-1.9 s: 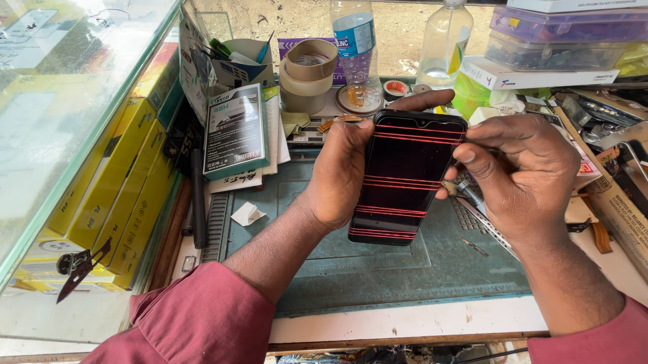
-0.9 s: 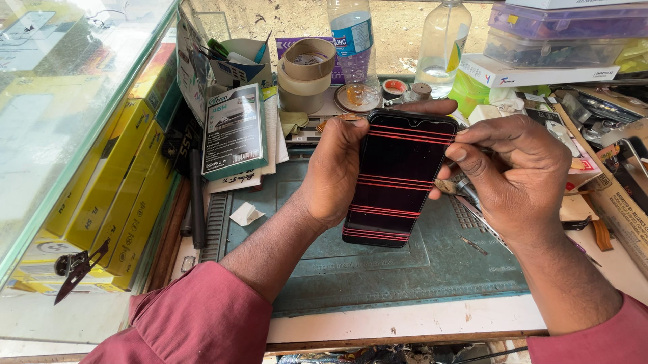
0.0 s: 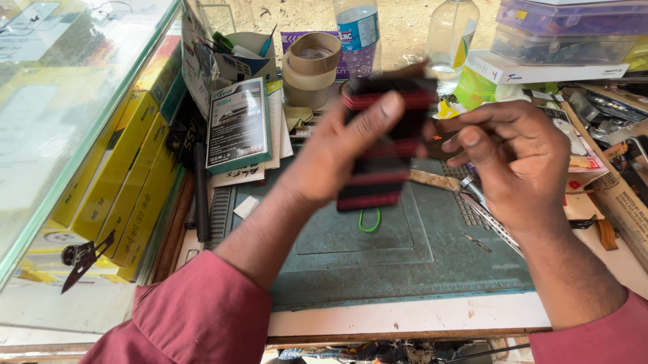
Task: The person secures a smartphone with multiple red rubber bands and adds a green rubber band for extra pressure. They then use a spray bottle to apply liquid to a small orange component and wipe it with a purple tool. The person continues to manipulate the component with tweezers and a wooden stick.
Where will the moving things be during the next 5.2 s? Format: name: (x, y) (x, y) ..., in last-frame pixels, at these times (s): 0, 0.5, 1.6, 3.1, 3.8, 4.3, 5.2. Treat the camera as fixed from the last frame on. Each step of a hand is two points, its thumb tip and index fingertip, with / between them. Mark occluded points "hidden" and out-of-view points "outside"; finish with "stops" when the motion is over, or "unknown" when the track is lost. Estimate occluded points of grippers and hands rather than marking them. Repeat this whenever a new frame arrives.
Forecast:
black smartphone wrapped in rubber bands: (383, 147) (358, 112) (424, 181) (359, 106) (359, 100) (349, 98) (350, 114)
green rubber band: (370, 220) (373, 211) (491, 129) (384, 100) (398, 63) (384, 66) (381, 88)
left hand: (388, 99)/(415, 91) (376, 84)/(388, 78) (457, 205)/(470, 162) (362, 65)/(382, 49) (353, 52)/(364, 33) (341, 51)/(353, 32) (349, 64)/(359, 54)
right hand: (459, 136)/(458, 128) (382, 222)/(386, 213) (505, 131)/(491, 136) (409, 179)/(401, 176) (426, 172)/(415, 128) (424, 174)/(423, 132) (406, 195)/(398, 145)

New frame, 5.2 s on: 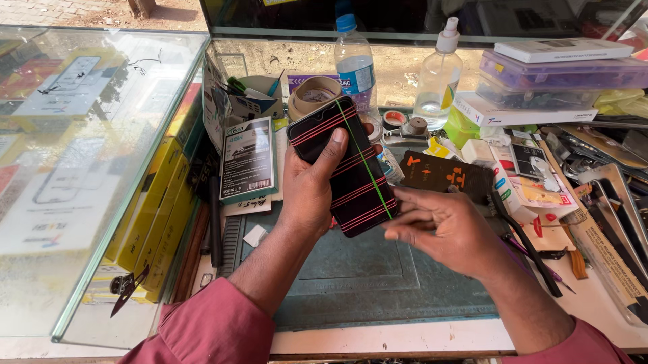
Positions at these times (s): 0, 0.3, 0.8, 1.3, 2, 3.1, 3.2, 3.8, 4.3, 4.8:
black smartphone wrapped in rubber bands: (344, 168) (369, 187) (386, 225) (384, 220) (334, 142) (372, 197) (370, 199) (377, 198) (381, 203) (383, 210)
green rubber band: (364, 159) (389, 173) (376, 233) (384, 223) (328, 128) (355, 198) (355, 199) (360, 197) (358, 201) (361, 208)
red rubber band: hidden hidden hidden hidden (339, 224) hidden hidden hidden hidden (432, 177)
left hand: (342, 132)/(351, 118) (376, 160)/(383, 153) (363, 161)/(385, 172) (411, 252)/(396, 179) (337, 126)/(355, 135) (345, 157)/(398, 177) (348, 157)/(398, 179) (352, 159)/(406, 184) (346, 158)/(412, 188) (352, 165)/(417, 191)
right hand: (394, 231)/(388, 187) (396, 228)/(386, 212) (447, 205)/(434, 186) (429, 203)/(412, 183) (346, 232)/(341, 221) (417, 173)/(415, 163) (414, 175)/(415, 162) (419, 183)/(421, 164) (427, 197)/(424, 185) (435, 173)/(440, 161)

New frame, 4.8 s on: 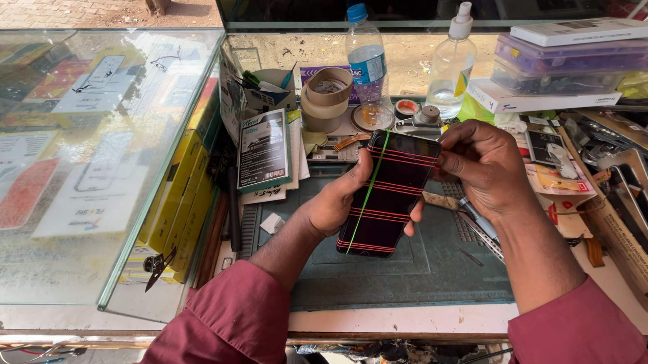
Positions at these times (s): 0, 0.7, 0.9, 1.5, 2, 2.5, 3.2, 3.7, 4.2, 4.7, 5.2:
black smartphone wrapped in rubber bands: (389, 194) (385, 186) (384, 186) (382, 189) (395, 197) (344, 148) (319, 128) (337, 137) (330, 145) (329, 153) (344, 160)
green rubber band: (368, 192) (367, 185) (367, 185) (358, 188) (374, 204) (338, 180) (306, 151) (319, 147) (312, 158) (311, 167) (324, 169)
red rubber band: (438, 162) (429, 162) (427, 155) (431, 152) (438, 123) (356, 139) (316, 131) (344, 134) (336, 144) (326, 151) (341, 155)
left hand: (358, 150)/(423, 175) (354, 141)/(420, 162) (354, 140)/(420, 158) (345, 147)/(419, 166) (388, 164)/(426, 182) (309, 106)/(365, 122) (258, 103)/(331, 89) (285, 112)/(357, 99) (255, 107)/(323, 75) (247, 102)/(320, 82) (275, 107)/(323, 91)
right hand: (441, 157)/(447, 146) (430, 157)/(431, 147) (429, 151)/(428, 136) (435, 150)/(433, 134) (468, 154)/(443, 114) (390, 203)/(376, 198) (370, 209)/(367, 198) (385, 181)/(372, 174) (380, 186)/(371, 179) (364, 216)/(353, 224) (370, 208)/(363, 210)

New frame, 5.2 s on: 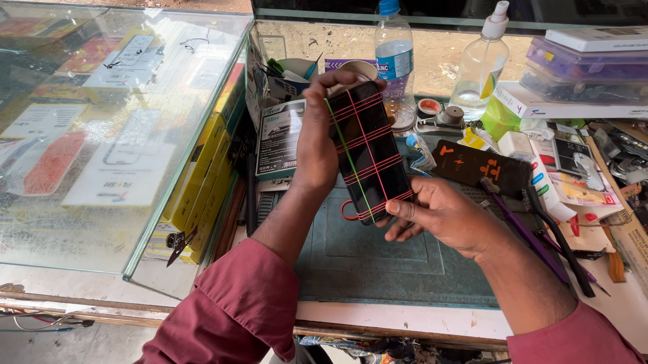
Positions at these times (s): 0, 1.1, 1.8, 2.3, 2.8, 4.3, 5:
black smartphone wrapped in rubber bands: (369, 154) (375, 162) (352, 142) (386, 176) (408, 206) (343, 132) (347, 132)
green rubber band: (349, 161) (357, 175) (339, 162) (366, 178) (386, 205) (330, 154) (333, 155)
red rubber band: (368, 148) (370, 155) (357, 154) (385, 180) (405, 208) (350, 130) (353, 130)
red rubber band: (350, 210) (350, 210) (363, 218) (466, 138) (453, 152) (367, 133) (368, 129)
left hand: (305, 94)/(353, 81) (332, 99)/(370, 80) (341, 90)/(367, 63) (396, 135)/(420, 108) (432, 180)/(450, 167) (291, 72)/(358, 80) (289, 78)/(361, 80)
right hand: (390, 205)/(382, 206) (380, 222)/(381, 218) (366, 231)/(368, 218) (474, 136)/(473, 138) (466, 149)/(460, 152) (402, 190)/(394, 191) (404, 186)/(394, 169)

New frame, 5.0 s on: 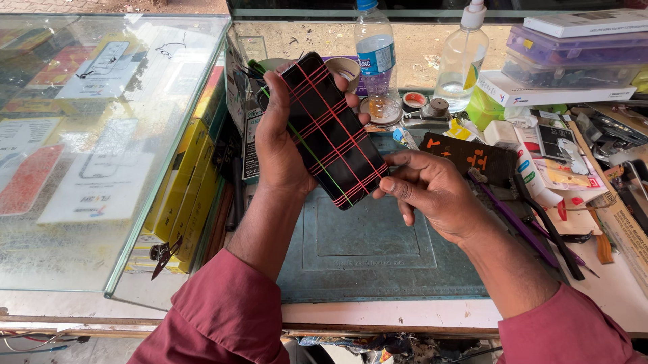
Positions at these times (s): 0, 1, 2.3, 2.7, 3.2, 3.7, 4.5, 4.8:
black smartphone wrapped in rubber bands: (326, 131) (321, 131) (414, 194) (407, 162) (387, 142) (410, 204) (376, 228) (376, 228)
green rubber band: (314, 155) (310, 155) (417, 210) (410, 163) (393, 154) (425, 194) (383, 211) (383, 211)
red rubber band: (332, 129) (318, 139) (414, 195) (412, 198) (411, 203) (409, 208) (378, 228) (378, 228)
red rubber band: (347, 127) (336, 122) (414, 180) (410, 191) (406, 204) (401, 218) (375, 236) (375, 236)
left hand: (263, 79)/(337, 78) (257, 83)/(324, 73) (390, 248)/(409, 140) (407, 198)/(416, 142) (405, 190)/(394, 107) (373, 138)/(369, 150) (354, 192)/(340, 199) (370, 231)/(360, 193)
right hand: (388, 182)/(378, 167) (409, 159)/(404, 137) (431, 228)/(409, 160) (449, 175)/(438, 103) (398, 208)/(413, 114) (442, 202)/(405, 213) (400, 271)/(378, 198) (401, 259)/(386, 200)

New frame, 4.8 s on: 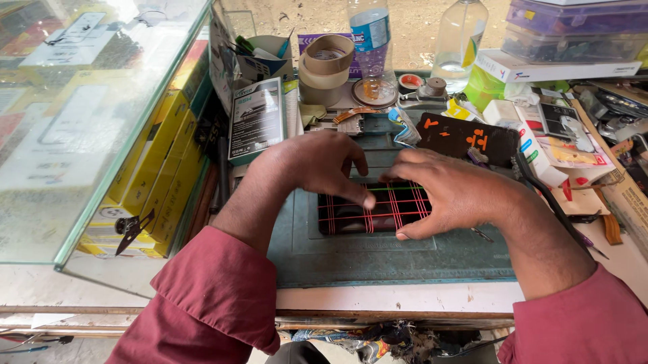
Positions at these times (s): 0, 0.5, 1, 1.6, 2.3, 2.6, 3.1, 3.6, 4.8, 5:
black smartphone wrapped in rubber bands: (376, 208) (379, 206) (394, 230) (374, 204) stops
green rubber band: (387, 188) (390, 185) (412, 208) (378, 186) stops
red rubber band: (385, 202) (390, 198) (405, 225) (387, 210) (374, 198) stops
red rubber band: (377, 215) (390, 212) (404, 239) (389, 224) (374, 211) stops
orange flex cable: (349, 114) (349, 114) (349, 114) (349, 114) (365, 110) (374, 111) (376, 100) (410, 123) (379, 133) (381, 136)
left hand: (368, 211)/(358, 172) (358, 243)/(370, 181) (374, 270)/(379, 197) (370, 214)/(363, 175) (353, 113)/(339, 111) (347, 113)/(339, 109) (348, 95)/(339, 96) (378, 135)/(382, 122) (372, 159)/(371, 149) (387, 167)/(383, 145)
right hand: (401, 240)/(385, 180) (406, 237)/(390, 176) (414, 278)/(404, 191) (399, 247)/(386, 180) (402, 168)/(413, 151) (421, 140)/(431, 137) (424, 142)/(427, 138) (411, 155)/(414, 102) (413, 151)/(411, 133) (411, 154)/(408, 142)

